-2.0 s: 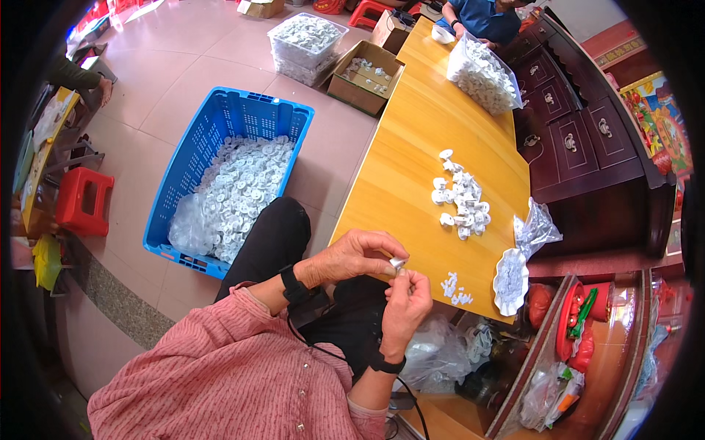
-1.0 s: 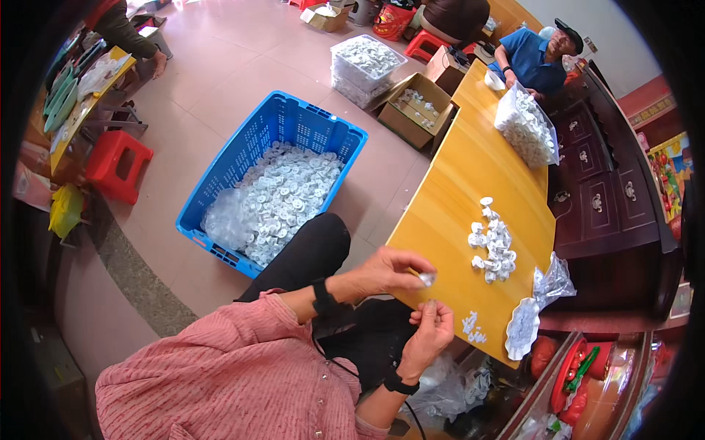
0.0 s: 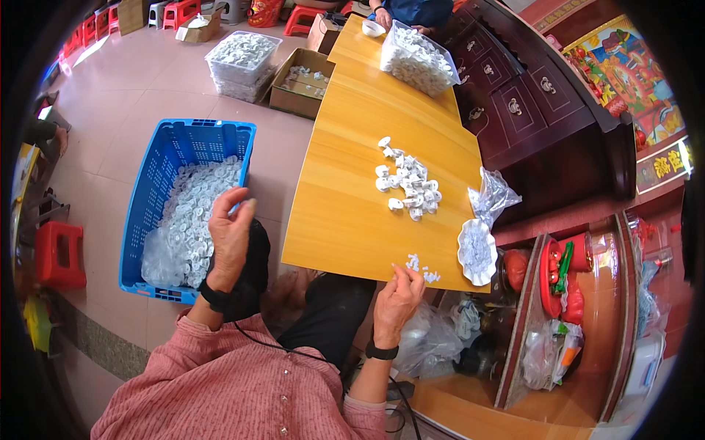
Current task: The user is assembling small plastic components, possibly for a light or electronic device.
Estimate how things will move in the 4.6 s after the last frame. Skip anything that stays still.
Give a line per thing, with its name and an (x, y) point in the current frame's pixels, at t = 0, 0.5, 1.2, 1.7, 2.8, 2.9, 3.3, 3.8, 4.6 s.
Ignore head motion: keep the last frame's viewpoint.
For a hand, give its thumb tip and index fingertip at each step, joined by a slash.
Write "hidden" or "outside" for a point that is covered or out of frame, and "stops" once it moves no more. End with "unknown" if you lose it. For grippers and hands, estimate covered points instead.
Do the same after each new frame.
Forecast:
white round plastic component: (395, 205) (395, 205) (397, 203) (370, 242) (362, 261) stops
tiny white plastic pin: hidden hidden hidden (386, 277) (371, 266) hidden hidden hidden hidden
left hand: (250, 204)/(245, 190) (351, 237)/(353, 227) (395, 216)/(392, 213) (366, 251)/(373, 232) (356, 265)/(369, 252) (356, 265)/(369, 253) (357, 273)/(370, 257) stops
right hand: (399, 278)/(403, 266) (388, 286)/(395, 269) (387, 285)/(391, 281) (389, 279)/(389, 276) (372, 268)/(381, 259) (371, 269)/(380, 260) (367, 267)/(375, 258) (371, 268)/(375, 268) (370, 267)/(369, 269)

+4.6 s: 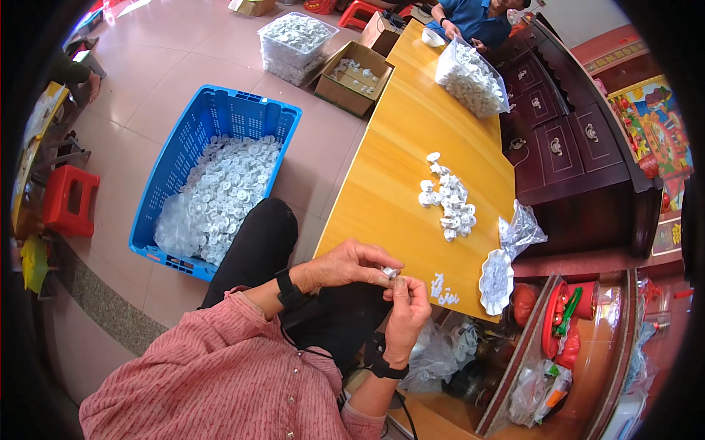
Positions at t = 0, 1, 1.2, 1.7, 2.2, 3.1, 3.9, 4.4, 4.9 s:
pile of white plastic components: (451, 199) (451, 199) (451, 199) (451, 199) (451, 199) (451, 199) (455, 210) (443, 225) (434, 229)
left hand: (385, 282)/(399, 267) (287, 217)/(293, 205) (400, 384)/(439, 359) unknown
right hand: (399, 279)/(397, 281) (397, 277)/(398, 278) (398, 279)/(400, 280) (393, 271)/(398, 274) (384, 266)/(389, 271) stops

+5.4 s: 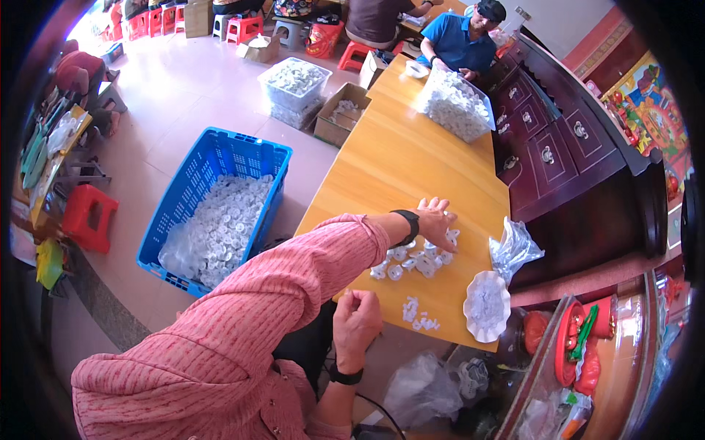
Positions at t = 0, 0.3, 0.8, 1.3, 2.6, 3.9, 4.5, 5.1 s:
pile of white plastic components: (416, 255) (415, 251) (409, 255) (392, 258) (390, 248) stops
left hand: (452, 253)/(452, 220) (445, 259)/(453, 238) (446, 269)/(460, 249) (412, 278)/(427, 265) (367, 281)/(371, 273) (355, 281)/(359, 274) stops
right hand: (348, 292)/(354, 295) (346, 290)/(353, 294) (346, 291)/(353, 294) (346, 290)/(352, 294) (358, 306)/(361, 309) (399, 327)/(404, 316) (382, 323)/(395, 306) (373, 321)/(379, 313)

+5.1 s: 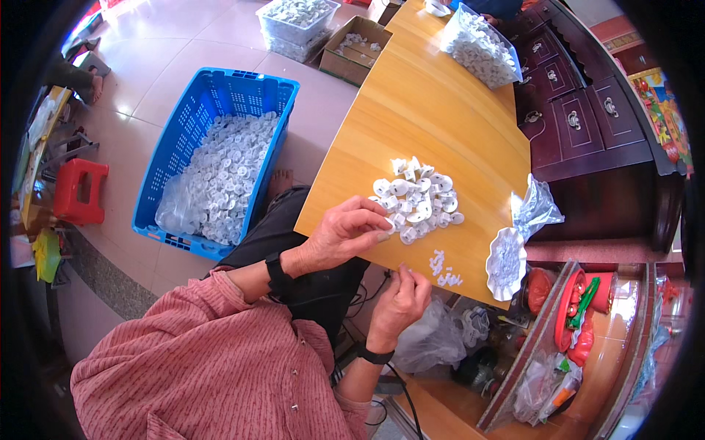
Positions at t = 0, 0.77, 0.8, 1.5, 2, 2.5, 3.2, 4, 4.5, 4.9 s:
white round plastic component: (390, 227) (390, 230) (389, 229) (389, 237) (388, 237) (389, 234) (388, 235) (385, 237) stops
tiny white plastic pin: hidden (416, 267) (415, 267) (396, 247) (396, 246) (393, 245) hidden hidden hidden hidden
left hand: (382, 236)/(387, 228) (380, 237)/(387, 230) (380, 238)/(387, 231) (383, 249)/(394, 227) (380, 251)/(394, 228) (378, 241)/(395, 225) (379, 247)/(393, 227) (379, 251)/(390, 233) stops
right hand: (396, 276)/(403, 268) (415, 268)/(416, 266) (414, 268)/(416, 266) (395, 253)/(401, 247) (400, 252)/(402, 246) (395, 251)/(397, 249) (395, 244)/(395, 241) (393, 246)/(393, 246) stops

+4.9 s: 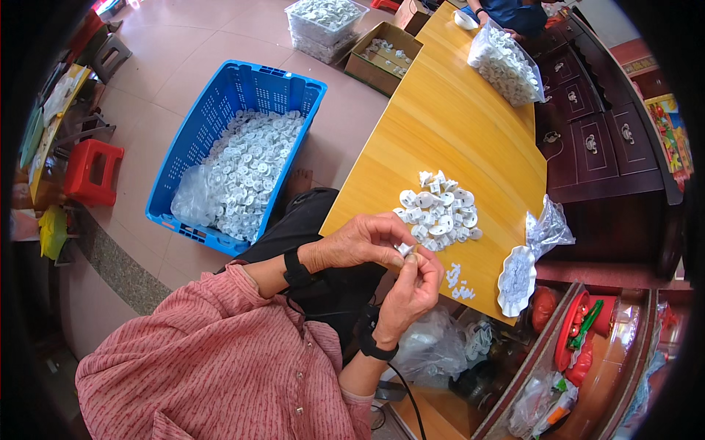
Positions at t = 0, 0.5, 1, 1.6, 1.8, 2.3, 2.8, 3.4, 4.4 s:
white round plastic component: (404, 250) (407, 249) (405, 247) (400, 240) (352, 189) hidden hidden hidden hidden
white round plastic component: hidden hidden hidden hidden (399, 217) (399, 217) (399, 217) (404, 217) (406, 230)
left hand: (399, 265)/(412, 246) (400, 262)/(412, 244) (400, 262)/(412, 245) (395, 252)/(407, 236) (349, 196)/(355, 182) (247, 157)/(234, 152) (359, 206)/(364, 197) (398, 228)/(402, 212) (400, 236)/(409, 221)
right hand: (413, 259)/(412, 259) (414, 260)/(413, 257) (412, 255)/(410, 257) (417, 258)/(414, 252) (410, 266)/(409, 263) (420, 288)/(422, 288) (419, 289)/(427, 283) (421, 287)/(426, 283) (430, 289)/(434, 289)

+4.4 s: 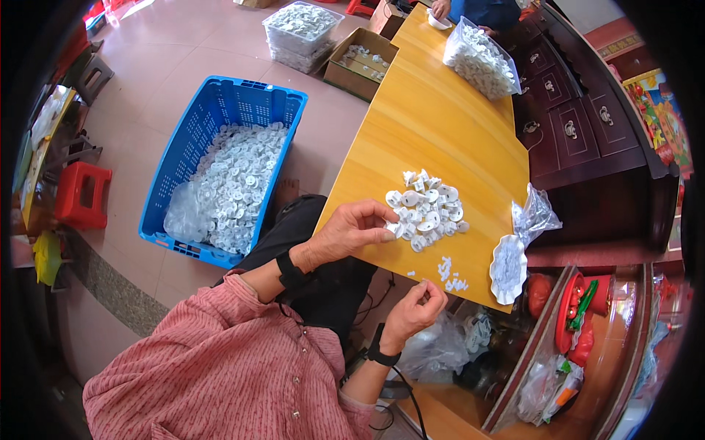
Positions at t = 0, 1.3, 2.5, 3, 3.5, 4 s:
white round plastic component: (394, 229) (390, 246) stops
tiny white plastic pin: (424, 280) (401, 255) hidden hidden hidden hidden
left hand: (389, 235)/(397, 220) (387, 256)/(401, 239) (384, 236)/(400, 226) (382, 246)/(398, 230) (383, 250)/(397, 233) (384, 255)/(399, 239)
right hand: (424, 284)/(428, 283) (403, 262)/(403, 257) (397, 255)/(401, 253) (397, 255)/(398, 257) stops

